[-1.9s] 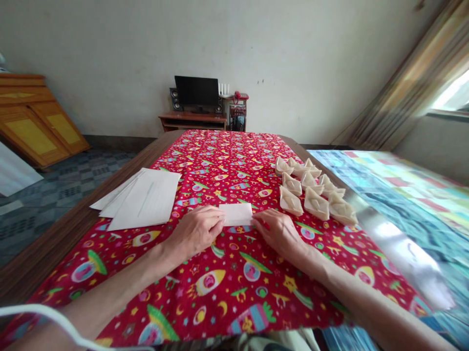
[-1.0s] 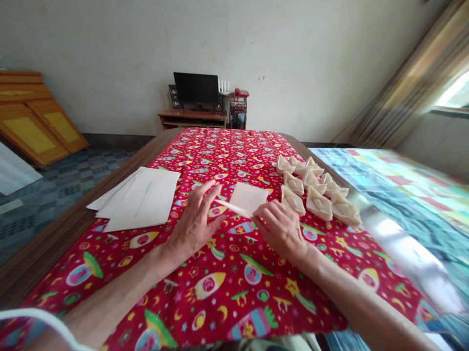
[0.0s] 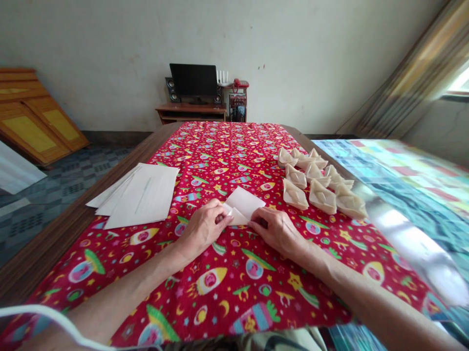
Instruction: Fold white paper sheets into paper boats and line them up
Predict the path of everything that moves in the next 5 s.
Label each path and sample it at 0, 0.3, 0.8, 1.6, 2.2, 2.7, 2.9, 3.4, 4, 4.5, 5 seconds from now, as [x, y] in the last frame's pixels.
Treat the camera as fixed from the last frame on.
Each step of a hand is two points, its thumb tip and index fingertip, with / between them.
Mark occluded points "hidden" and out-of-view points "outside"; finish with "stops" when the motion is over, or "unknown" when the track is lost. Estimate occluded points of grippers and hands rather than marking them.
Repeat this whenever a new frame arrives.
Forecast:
white paper sheet being folded: [242, 208] [242, 208] [242, 207] [243, 207] [244, 208] [242, 208] [242, 208] [243, 206] [244, 213] [240, 220] [238, 216]
left hand: [231, 216]/[225, 222] [230, 215]/[223, 222] [231, 215]/[223, 222] [229, 217]/[232, 213] [235, 227]/[245, 220] [211, 228]/[235, 221] [200, 232]/[227, 224] [229, 231]/[240, 222] [225, 217]/[236, 215] [217, 230]/[236, 226] [219, 231]/[237, 225]
right hand: [251, 223]/[252, 224] [251, 227]/[249, 228] [252, 227]/[251, 231] [248, 233]/[248, 229] [254, 233]/[251, 231] [254, 233]/[251, 231] [253, 232]/[252, 231] [254, 231]/[250, 229] [260, 223]/[255, 222] [248, 245]/[244, 244] [245, 221]/[251, 227]

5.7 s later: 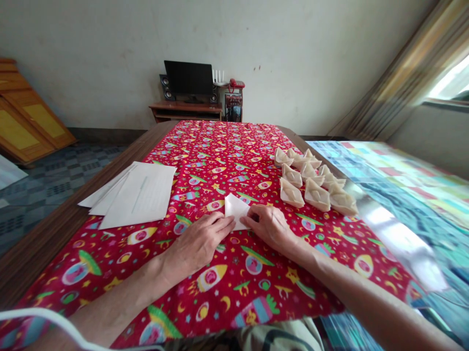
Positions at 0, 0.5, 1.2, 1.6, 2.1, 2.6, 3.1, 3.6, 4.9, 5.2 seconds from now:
left hand: [219, 234]/[240, 224] [222, 235]/[239, 227] [213, 234]/[236, 228] [219, 218]/[233, 223] [235, 221]/[243, 196] [236, 221]/[245, 194] [237, 213]/[239, 184] [227, 204]/[227, 206] [229, 231]/[238, 213] [217, 222]/[224, 211]
right hand: [245, 218]/[251, 223] [245, 222]/[241, 216] [265, 253]/[254, 235] [253, 232]/[259, 239] [253, 225]/[262, 219] [257, 212]/[257, 216] [252, 208]/[257, 210] [254, 207]/[256, 212] [256, 233]/[252, 215] [259, 225]/[253, 218]

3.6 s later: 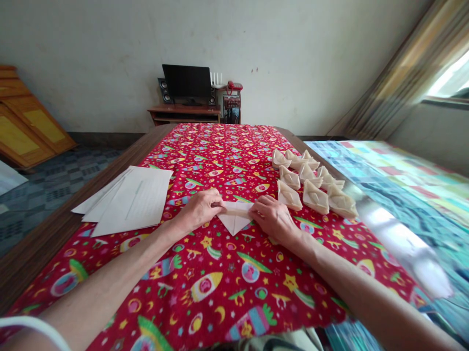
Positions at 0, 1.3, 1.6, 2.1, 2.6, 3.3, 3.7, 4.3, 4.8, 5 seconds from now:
left hand: [224, 207]/[223, 210] [225, 237]/[234, 217] [212, 227]/[220, 215] [229, 217]/[231, 195] [226, 204]/[233, 190] [219, 226]/[226, 226] [221, 217]/[215, 223] [219, 215]/[222, 209] [241, 245]/[251, 224] [241, 246]/[249, 223]
right hand: [251, 211]/[253, 216] [252, 237]/[249, 219] [256, 229]/[250, 222] [249, 216]/[247, 197] [253, 209]/[254, 211] [256, 227]/[253, 229] [258, 219]/[262, 227] [259, 220]/[264, 225] [258, 221]/[255, 217] [249, 239]/[238, 231]

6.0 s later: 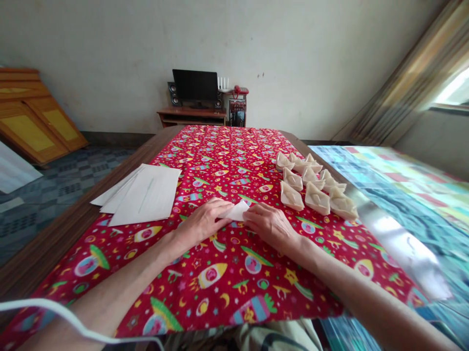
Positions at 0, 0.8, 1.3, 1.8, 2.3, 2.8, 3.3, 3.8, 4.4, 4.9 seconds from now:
white paper sheet being folded: [238, 212] [227, 199] [233, 207] [232, 216] [233, 218] [235, 220] [234, 221] [235, 223] stops
left hand: [231, 219]/[237, 207] [232, 206]/[231, 191] [229, 207]/[233, 189] [226, 208]/[234, 209] [226, 217]/[232, 213] [228, 224]/[232, 225] [227, 227]/[227, 228] [224, 223]/[222, 225] stops
right hand: [246, 221]/[246, 221] [237, 206]/[237, 210] [241, 206]/[241, 205] [244, 212]/[237, 209] [247, 216]/[245, 219] [248, 217]/[246, 220] [244, 225]/[242, 226] [245, 223]/[247, 225] [248, 223]/[250, 225] [252, 224]/[253, 230]

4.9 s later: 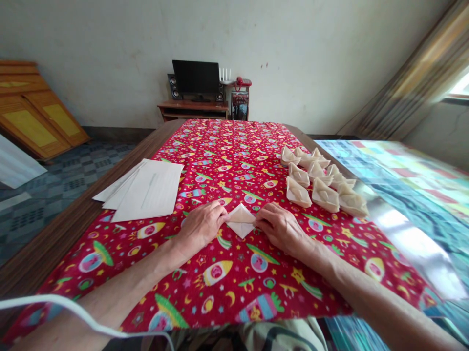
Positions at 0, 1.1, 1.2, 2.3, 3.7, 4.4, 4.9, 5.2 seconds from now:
white paper sheet being folded: [240, 221] [244, 222] [244, 222] [241, 223] [251, 211] [252, 212] [251, 211] [249, 206]
left hand: [227, 216]/[224, 219] [234, 231]/[248, 222] [235, 233]/[248, 222] [233, 214]/[226, 219] [239, 222]/[251, 217] [239, 223]/[256, 217] [247, 220]/[247, 217] [242, 210]/[242, 214]
right hand: [257, 221]/[258, 226] [254, 220]/[256, 225] [253, 220]/[256, 224] [258, 232]/[249, 228] [263, 216]/[254, 218] [273, 219]/[257, 216] [259, 227]/[251, 220] [259, 211]/[256, 214]

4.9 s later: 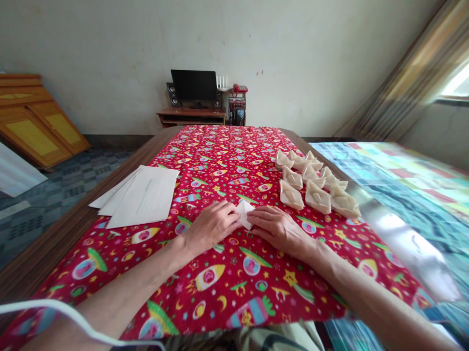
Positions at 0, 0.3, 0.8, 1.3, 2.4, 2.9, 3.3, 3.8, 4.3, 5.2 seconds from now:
white paper sheet being folded: [245, 214] [243, 209] [242, 209] [246, 208] [242, 210] [240, 209] [240, 208] [231, 204] [236, 211] [234, 220]
left hand: [241, 224]/[242, 221] [236, 214]/[236, 217] [234, 214]/[231, 217] [237, 216]/[247, 207] [226, 226]/[234, 216] [235, 217]/[239, 207] [236, 214]/[239, 210] [231, 209]/[229, 188] [230, 210]/[237, 192] [228, 221]/[235, 215]
right hand: [252, 230]/[245, 223] [253, 215]/[250, 217] [251, 209]/[254, 212] [250, 209]/[256, 213] [256, 224]/[248, 221] [249, 215]/[250, 216] [248, 214]/[249, 215] [239, 208]/[240, 212] [244, 208]/[242, 210] [247, 221]/[242, 217]

